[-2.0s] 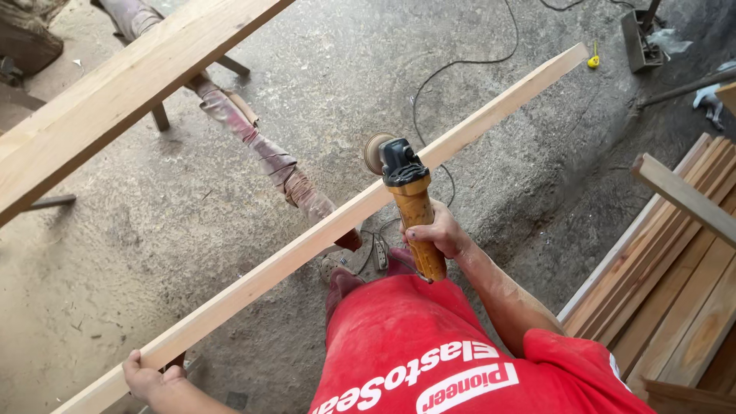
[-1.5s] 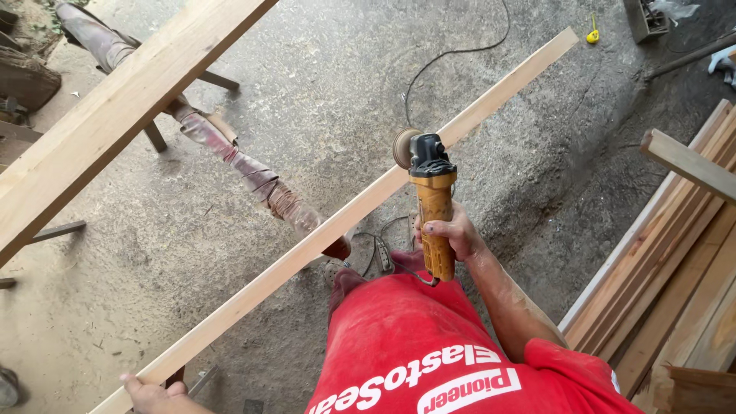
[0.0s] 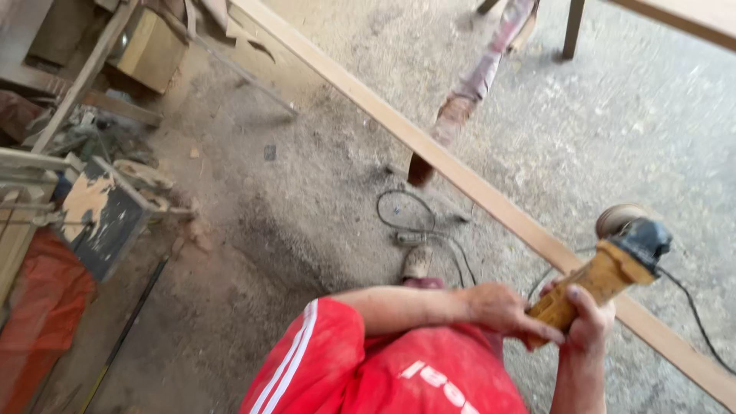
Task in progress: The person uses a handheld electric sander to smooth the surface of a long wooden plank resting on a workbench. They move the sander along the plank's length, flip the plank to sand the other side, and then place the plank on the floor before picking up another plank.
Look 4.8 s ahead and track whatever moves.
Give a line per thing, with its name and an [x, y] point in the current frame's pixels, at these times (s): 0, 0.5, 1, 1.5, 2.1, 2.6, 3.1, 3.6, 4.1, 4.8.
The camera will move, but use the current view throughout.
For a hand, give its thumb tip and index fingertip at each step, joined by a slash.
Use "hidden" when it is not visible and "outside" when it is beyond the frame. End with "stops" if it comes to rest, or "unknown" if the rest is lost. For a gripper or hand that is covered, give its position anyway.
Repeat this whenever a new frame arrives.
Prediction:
yellow and black electric sander: [598, 276] [516, 276] [532, 296] [455, 228] [571, 328] [558, 314] outside outside outside outside
long narrow wooden plank: [443, 161] [477, 198] [463, 185] [461, 180] [459, 175] [471, 186] [506, 218] stops
left hand: [526, 333]/[560, 343] [422, 178]/[440, 155] [419, 158]/[440, 151] unknown
right hand: [574, 286]/[573, 268] [490, 294]/[499, 281] [506, 301]/[515, 294] [438, 249]/[450, 236] [543, 328]/[549, 323] [535, 327]/[548, 315] [632, 408]/[636, 399] outside outside outside

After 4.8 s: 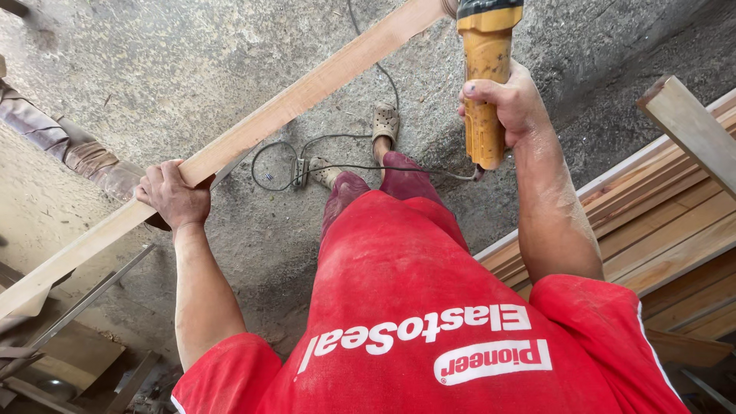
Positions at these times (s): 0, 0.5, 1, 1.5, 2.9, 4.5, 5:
yellow and black electric sander: [488, 60] [491, 74] [444, 97] [325, 160] [346, 143] [363, 138] [261, 203]
long narrow wooden plank: [207, 162] [209, 162] [204, 171] [199, 171] [197, 172] [200, 171] [174, 191]
left hand: [213, 177]/[184, 169] [213, 176]/[187, 172] [207, 174]/[189, 171] [205, 172]/[191, 172] stops
right hand: [463, 94]/[464, 74] [467, 106]/[468, 84] [428, 129]/[431, 103] [327, 190]/[331, 162] [338, 174]/[343, 151] [358, 170]/[360, 147] [262, 231]/[261, 208]

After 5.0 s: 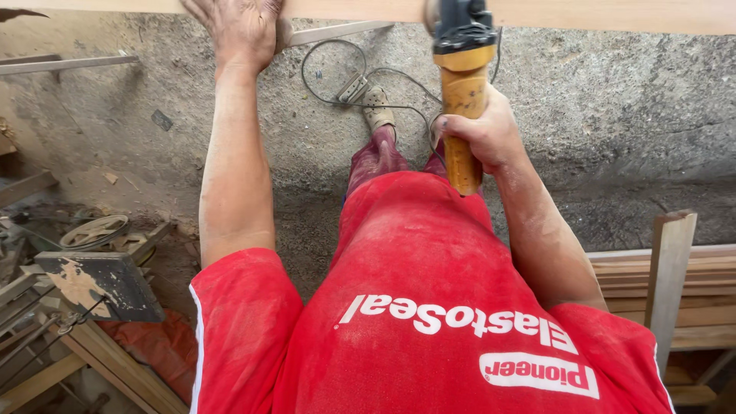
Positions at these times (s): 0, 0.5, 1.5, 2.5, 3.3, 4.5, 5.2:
yellow and black electric sander: [463, 86] [471, 85] [575, 91] [454, 88] [582, 78] outside outside
long narrow wooden plank: [340, 0] outside outside outside [234, 14] [338, 4] outside
right hand: [443, 117]/[449, 92] [447, 117]/[456, 95] [538, 120]/[546, 101] [433, 121]/[444, 97] [544, 107]/[541, 81] outside outside

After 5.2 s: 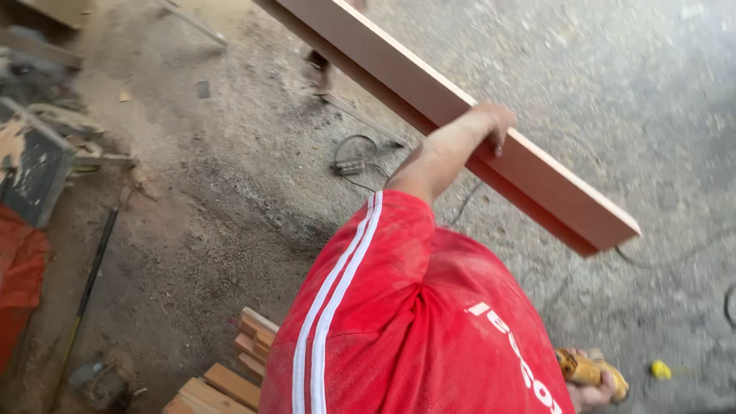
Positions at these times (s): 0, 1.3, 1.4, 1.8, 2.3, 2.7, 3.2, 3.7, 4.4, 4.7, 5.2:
yellow and black electric sander: [589, 371] outside outside outside [701, 202] [657, 198] [662, 222] [621, 228] [565, 235] [574, 246] [674, 257]
long narrow wooden plank: [414, 86] [466, 133] [468, 134] [419, 163] [405, 172] [404, 171] [401, 172] [399, 171] [402, 186] [410, 186] [420, 199]
left hand: [494, 156]/[501, 133] [513, 175]/[481, 178] [524, 171]/[505, 173] [480, 208]/[468, 210] [475, 236]/[432, 246] [479, 234]/[430, 241] [476, 233]/[429, 239] [465, 242]/[419, 244] [453, 259]/[406, 250] [461, 253]/[413, 245] [445, 242]/[435, 242]
right hand: [617, 369]/[596, 348] outside/[733, 267] outside outside/[723, 241] [702, 188]/[675, 198] [650, 182]/[632, 191] [653, 206]/[639, 214] [611, 217]/[599, 227] [555, 227]/[549, 234] [569, 239]/[560, 247] [670, 244]/[654, 246]

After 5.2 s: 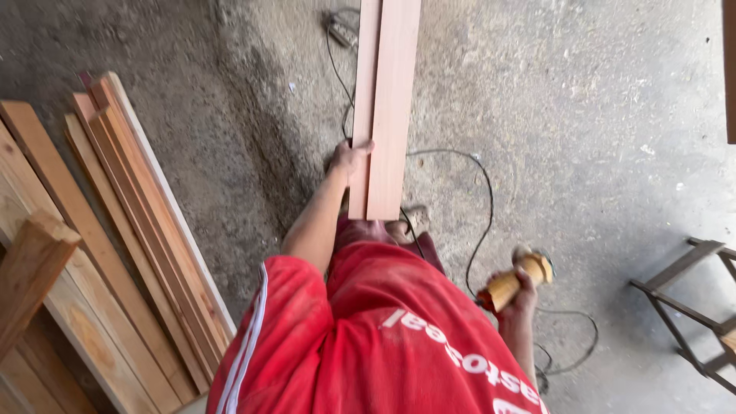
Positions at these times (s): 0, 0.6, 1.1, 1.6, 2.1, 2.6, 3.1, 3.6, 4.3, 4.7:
yellow and black electric sander: [514, 281] [539, 329] [549, 323] [551, 327] [555, 347] [538, 345] [598, 325] [560, 152] outside outside
long narrow wooden plank: [383, 98] [414, 111] [422, 106] [478, 97] [494, 74] [513, 96] outside stops
left hand: [375, 144]/[364, 143] [409, 157]/[393, 125] [418, 158]/[402, 131] [485, 150]/[463, 126] [510, 145]/[482, 116] [538, 151]/[501, 118] [356, 187]/[350, 182] [278, 161]/[276, 159] outside outside
right hand: [521, 269]/[508, 267] [544, 310]/[527, 303] [554, 308]/[538, 298] [552, 318]/[535, 308] [554, 340]/[538, 324] [543, 338]/[522, 324] [600, 330]/[581, 310] [583, 163]/[564, 150] outside outside

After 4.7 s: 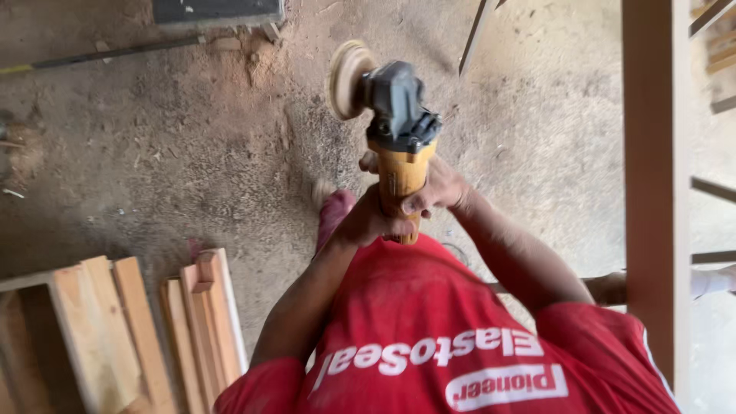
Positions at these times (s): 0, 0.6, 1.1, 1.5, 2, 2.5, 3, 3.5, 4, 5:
yellow and black electric sander: [401, 155] outside outside outside outside outside hidden hidden hidden hidden
green pen: hidden hidden hidden hidden hidden hidden outside outside outside [588, 68]
left hand: [410, 218]/[421, 191] outside/[259, 2] [250, 1]/[237, 25] outside/[231, 18] [341, 52]/[337, 71] outside outside outside outside [645, 40]/[654, 46]
right hand: [405, 199]/[377, 146] [426, 94]/[435, 91] [436, 86]/[442, 94] [449, 73]/[454, 80] outside/[527, 9] [545, 10]/[538, 23] outside outside outside [565, 77]/[563, 83]

